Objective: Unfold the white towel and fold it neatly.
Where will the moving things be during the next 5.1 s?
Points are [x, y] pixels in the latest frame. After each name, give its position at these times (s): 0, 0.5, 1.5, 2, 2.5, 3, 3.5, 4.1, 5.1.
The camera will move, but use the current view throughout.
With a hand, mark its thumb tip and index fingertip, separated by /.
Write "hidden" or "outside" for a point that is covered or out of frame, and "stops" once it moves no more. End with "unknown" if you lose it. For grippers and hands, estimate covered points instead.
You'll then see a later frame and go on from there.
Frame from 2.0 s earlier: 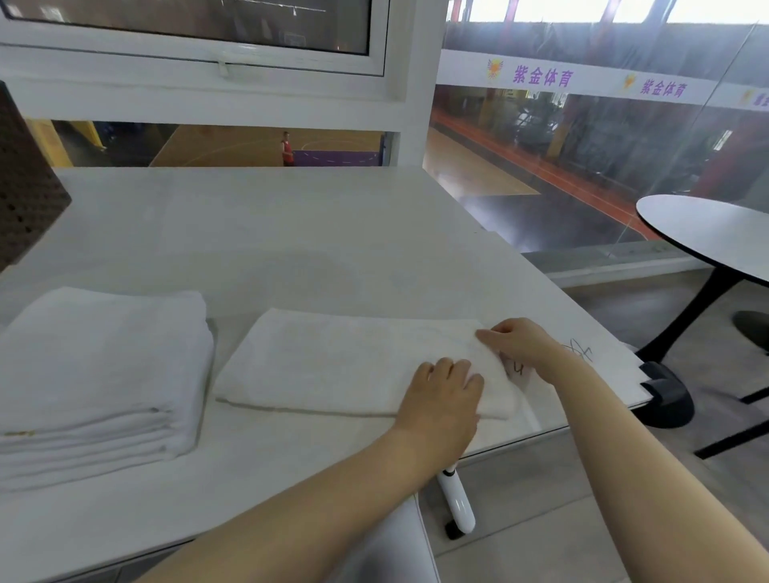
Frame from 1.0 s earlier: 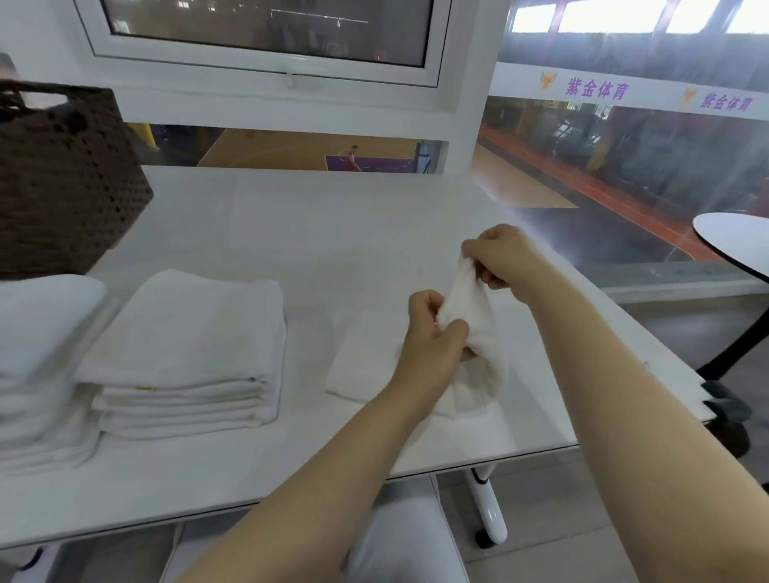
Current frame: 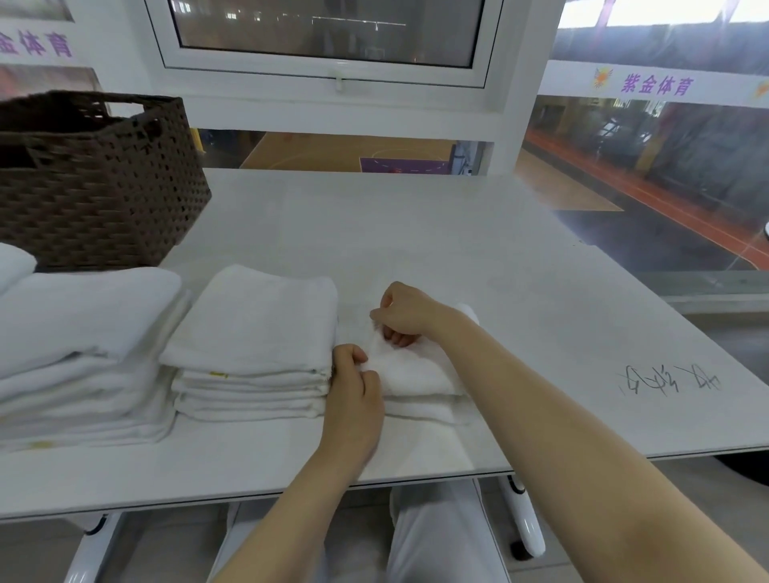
white towel: [415, 364] [438, 366] [435, 365] [434, 371] [438, 376] [435, 387] [436, 391] [316, 277] [253, 314]
left hand: [363, 373]/[369, 360] [414, 317]/[425, 288] [419, 335]/[413, 307] [422, 337]/[419, 309] [399, 365]/[388, 331] [415, 400]/[384, 359] [422, 402]/[398, 355] [288, 284]/[279, 234] [266, 292]/[260, 269]
right hand: [382, 316]/[384, 324] [453, 358]/[466, 313] [480, 366]/[477, 333] [435, 346]/[446, 320] [475, 366]/[482, 336] [463, 393]/[483, 351] [465, 395]/[488, 353] [355, 269]/[377, 228] [279, 308]/[295, 276]

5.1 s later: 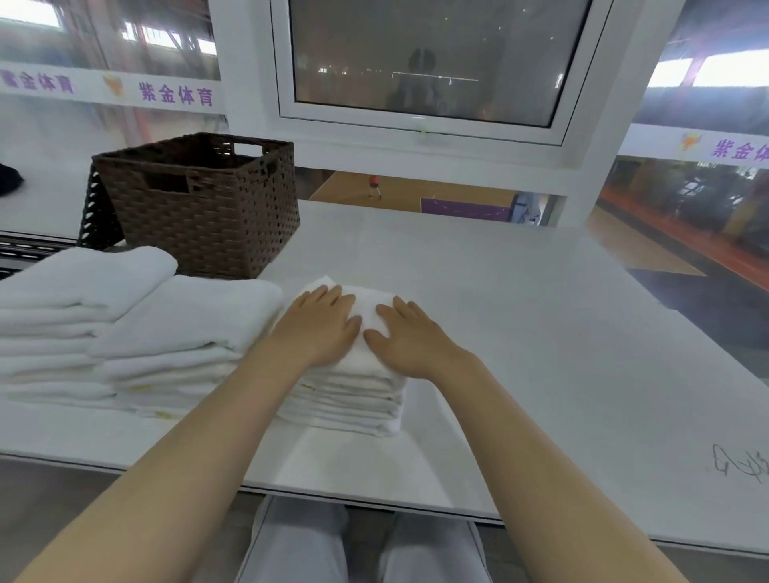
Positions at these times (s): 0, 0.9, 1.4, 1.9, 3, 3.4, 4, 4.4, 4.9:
white towel: [354, 331] hidden hidden hidden [393, 261] [393, 261] [393, 261] [359, 302] [378, 316]
stack of folded white towels: [342, 382] [342, 382] [342, 382] [342, 382] [342, 382] [342, 382] [342, 382] [352, 386] [377, 400]
brown wicker basket: [198, 207] [198, 207] [205, 185] [280, 190] [563, 256] [564, 260] stops
left hand: [356, 313]/[351, 293] [245, 219]/[241, 192] [168, 185]/[152, 156] [229, 167]/[235, 193] [561, 251]/[564, 254] [556, 254]/[567, 245] [372, 281]/[374, 263] [333, 326]/[314, 292] [357, 335]/[310, 332]
right hand: [367, 328]/[380, 302] [284, 223]/[283, 205] [226, 181]/[217, 176] [330, 178]/[333, 191] [709, 259]/[718, 273] [709, 263]/[701, 261] [451, 264]/[436, 253] [388, 307]/[403, 354] [405, 333]/[400, 358]

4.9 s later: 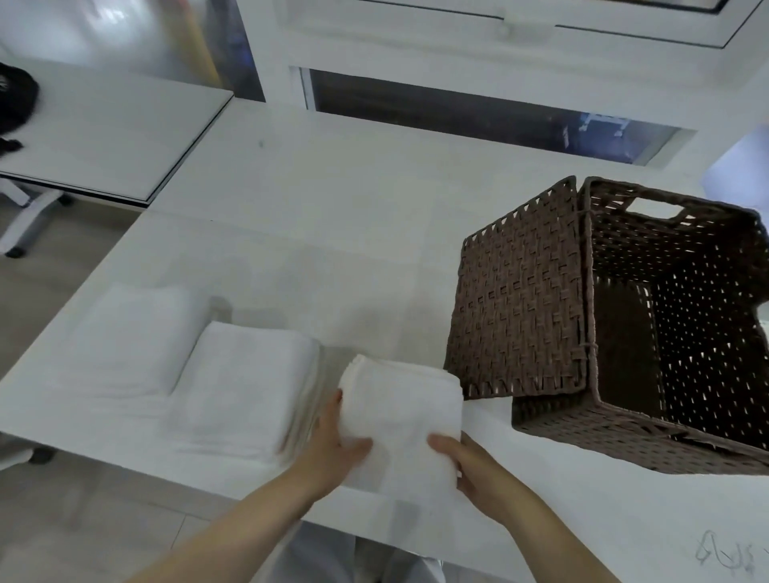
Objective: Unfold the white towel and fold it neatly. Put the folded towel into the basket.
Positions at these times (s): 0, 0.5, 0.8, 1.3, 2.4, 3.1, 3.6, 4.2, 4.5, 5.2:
white towel: [400, 418] [397, 425] [396, 425] [399, 418] [752, 220] [690, 271] [631, 275] [603, 287] [594, 281] [588, 277]
stack of folded white towels: [400, 429] [397, 436] [398, 434] [403, 429] [677, 251] [650, 290] [608, 290] [587, 300] [580, 293] [579, 289]
left hand: [379, 439]/[339, 393] [381, 431]/[356, 408] [380, 431]/[351, 413] [389, 437]/[351, 396] [707, 256]/[643, 176] [692, 281]/[617, 239] [632, 286]/[572, 259] [609, 229]/[600, 185] [595, 238]/[597, 191] [595, 240]/[591, 204]
right hand: [425, 439]/[421, 427] [409, 440]/[417, 422] [407, 439]/[416, 421] [413, 426]/[431, 398] [743, 248]/outside [704, 285]/[700, 280] [646, 290]/[645, 289] [626, 289]/[624, 295] [616, 277]/[612, 281] [610, 272]/[643, 265]

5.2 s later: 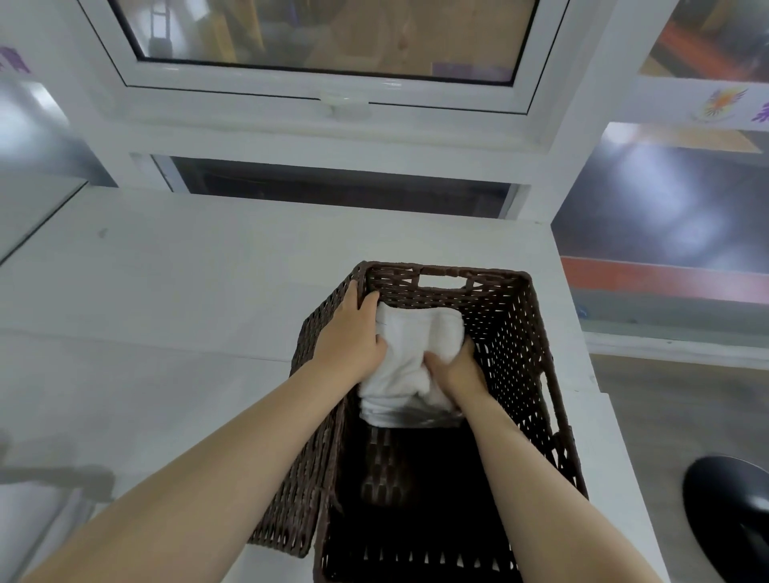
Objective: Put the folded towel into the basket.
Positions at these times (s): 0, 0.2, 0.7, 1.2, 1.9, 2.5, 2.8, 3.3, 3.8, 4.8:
stack of folded white towels: [36, 525] [36, 525] [36, 525] [36, 525] [82, 532] [150, 536] [146, 537] [135, 546] [131, 547] [492, 446]
left hand: [377, 330]/[375, 289] [381, 323]/[374, 285] [305, 395]/[296, 350] outside outside outside outside/[14, 565] outside/[27, 544] outside/[5, 531] [473, 506]/[428, 405]
right hand: [424, 351]/[467, 336] [426, 349]/[469, 325] [336, 402]/[359, 349] [59, 550]/[94, 499] outside/[71, 538] [66, 579]/[163, 532] [63, 581]/[155, 544] outside/[150, 544] [79, 579]/[166, 508] [526, 457]/[542, 427]

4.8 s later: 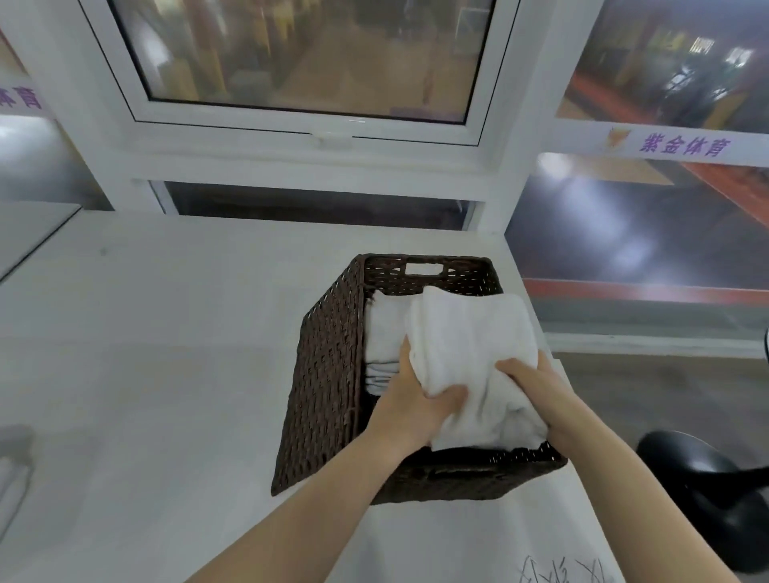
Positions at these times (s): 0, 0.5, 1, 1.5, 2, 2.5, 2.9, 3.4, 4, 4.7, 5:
stack of folded white towels: [475, 367] [443, 403] [420, 415] [416, 412] [414, 417] stops
left hand: [467, 387]/[429, 332] [442, 408]/[400, 391] [412, 365]/[406, 319] [372, 362]/[363, 312] [371, 364]/[364, 314] [374, 363]/[364, 314] [376, 365]/[366, 315] [377, 366]/[366, 316] [212, 408]/[204, 369] outside outside
right hand: [499, 361]/[508, 348] [456, 395]/[456, 407] [430, 420]/[441, 425] [413, 403]/[435, 391] [408, 393]/[443, 383] [398, 422]/[387, 391] [392, 459]/[372, 415] [391, 431]/[377, 396] [236, 415]/[243, 363] outside outside

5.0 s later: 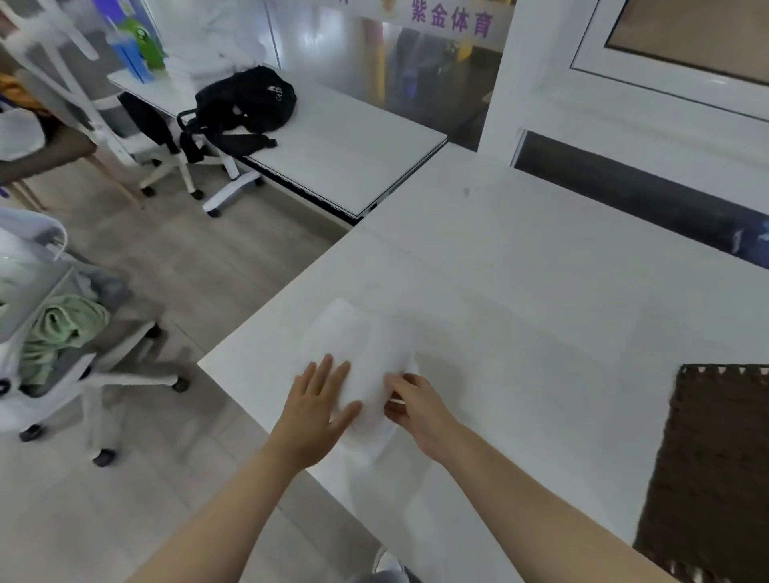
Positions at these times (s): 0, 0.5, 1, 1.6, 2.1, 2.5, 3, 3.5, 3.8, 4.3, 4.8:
small bundle of folded white towels: [358, 363] [344, 360] [433, 359] outside outside outside outside outside outside outside outside
left hand: [359, 402]/[345, 359] [344, 406]/[335, 364] [408, 386]/[387, 346] outside outside outside outside outside outside outside outside
right hand: [381, 377]/[387, 382] [343, 351]/[359, 365] [447, 357]/[443, 340] outside outside outside outside outside outside outside outside

